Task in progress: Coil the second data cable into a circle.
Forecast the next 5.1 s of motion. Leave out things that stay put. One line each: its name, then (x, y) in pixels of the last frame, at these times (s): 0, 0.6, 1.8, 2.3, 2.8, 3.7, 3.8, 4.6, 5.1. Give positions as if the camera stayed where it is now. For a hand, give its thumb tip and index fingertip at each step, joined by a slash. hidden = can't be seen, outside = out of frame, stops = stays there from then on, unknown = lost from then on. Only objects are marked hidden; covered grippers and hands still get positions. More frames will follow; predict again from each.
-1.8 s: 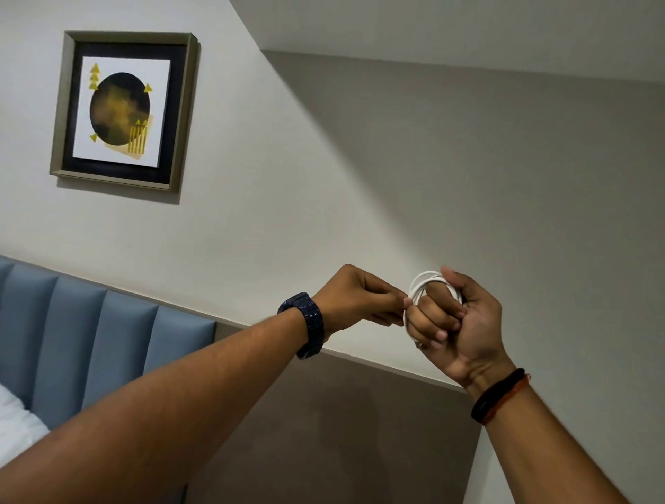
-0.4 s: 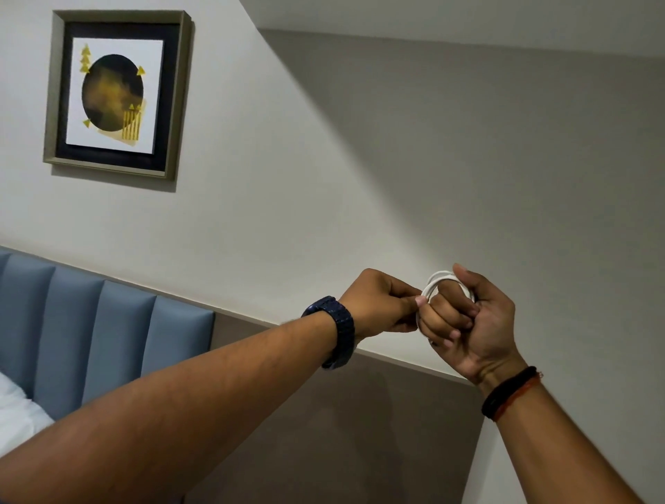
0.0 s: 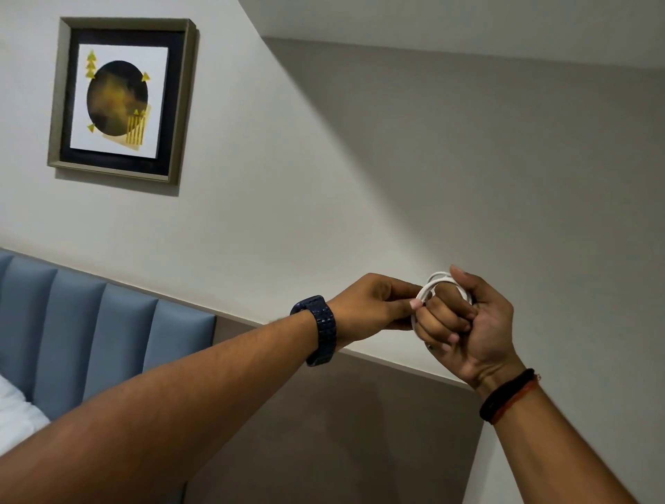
white data cable: (439, 291) (431, 291) (415, 309) (415, 313) (408, 312) (407, 311) (405, 314) (410, 314) (397, 319)
left hand: (417, 302)/(429, 299) (412, 306)/(422, 296) (401, 296)/(405, 291) (402, 295)/(407, 299) (391, 291)/(398, 287) (388, 305)/(398, 297) (387, 308)/(401, 303) (413, 317)/(403, 304) (339, 288)/(362, 296)
right hand: (447, 268)/(469, 316) (443, 267)/(469, 315) (432, 276)/(421, 315) (430, 285)/(421, 308) (413, 295)/(412, 323) (416, 307)/(408, 302) (412, 308)/(403, 304) (419, 310)/(419, 305) (409, 316)/(410, 312)

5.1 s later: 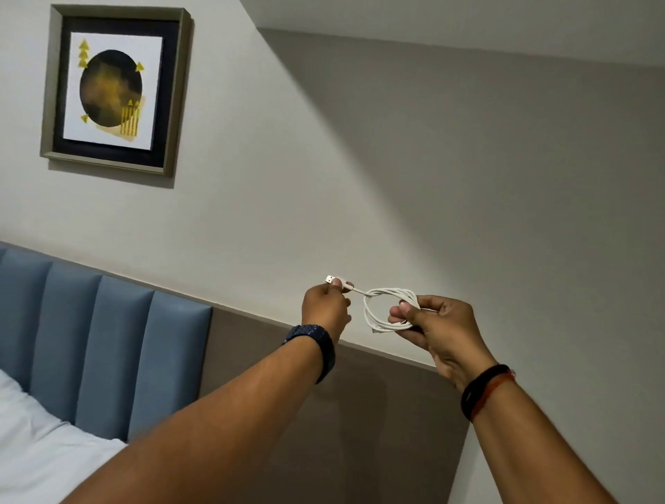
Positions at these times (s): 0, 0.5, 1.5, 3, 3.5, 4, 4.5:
white data cable: (390, 309) (381, 309) (391, 314) (389, 336) (389, 331) (388, 335) (395, 336)
left hand: (333, 279)/(355, 286) (361, 300)/(363, 301) (367, 294)/(380, 292) (367, 311)/(379, 312) (366, 309)/(378, 311) (364, 311)/(376, 313) (376, 315)/(380, 315)
right hand: (401, 306)/(402, 302) (387, 301)/(386, 300) (390, 310)/(391, 306) (397, 338)/(400, 334) (396, 340)/(398, 329) (397, 342)/(396, 332) (403, 336)/(404, 324)

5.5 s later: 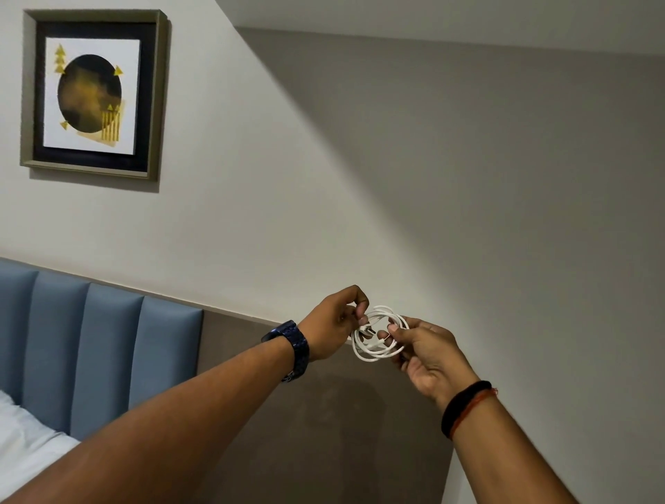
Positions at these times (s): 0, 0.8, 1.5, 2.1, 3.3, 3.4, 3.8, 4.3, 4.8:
white data cable: (379, 334) (385, 347) (364, 343) (348, 335) (362, 331) (364, 334) (369, 341) (357, 345) (365, 342)
left hand: (360, 314)/(360, 315) (363, 338)/(371, 349) (337, 323)/(351, 335) (337, 310)/(345, 297) (343, 306)/(363, 305) (345, 307)/(365, 307) (358, 316)/(372, 318) (346, 319)/(358, 322) (358, 322)/(372, 324)
right hand: (385, 331)/(388, 320) (393, 344)/(396, 320) (360, 360)/(364, 323) (386, 363)/(378, 333) (370, 331)/(376, 325) (376, 334)/(379, 328) (371, 334)/(366, 332) (379, 357)/(372, 335) (389, 355)/(391, 348)

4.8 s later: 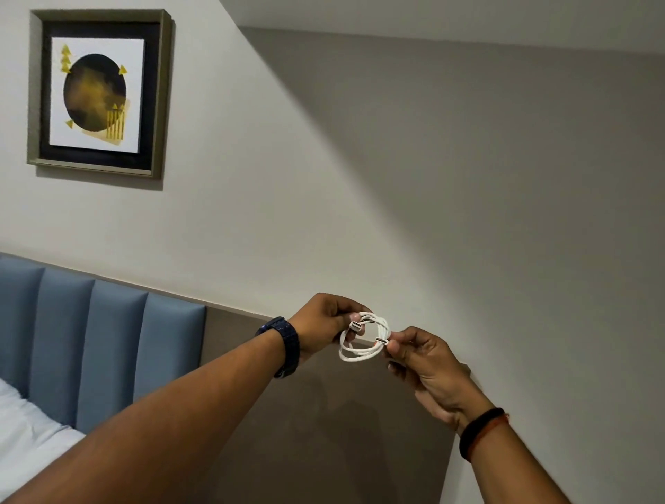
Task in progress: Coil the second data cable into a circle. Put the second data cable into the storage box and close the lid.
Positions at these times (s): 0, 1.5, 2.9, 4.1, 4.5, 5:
white data cable: (365, 337) (383, 396) outside outside outside outside
left hand: (358, 317)/(372, 319) (373, 389)/(376, 374) outside outside outside outside
right hand: (387, 349)/(389, 342) (391, 393)/(394, 386) outside outside outside outside

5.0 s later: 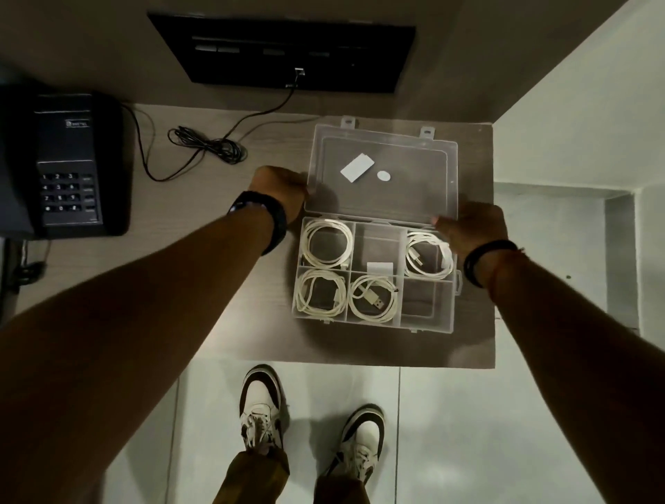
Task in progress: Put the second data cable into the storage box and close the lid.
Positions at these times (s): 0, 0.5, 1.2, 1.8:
clear plastic storage box with hinged lid: (378, 244) (369, 260) (371, 261) (384, 224)
left hand: (311, 187)/(311, 183) (272, 237)/(320, 216) (311, 320)/(313, 290) (324, 277)/(326, 251)
right hand: (432, 214)/(442, 210) (476, 269)/(440, 232) (405, 326)/(418, 286) (429, 284)/(438, 254)

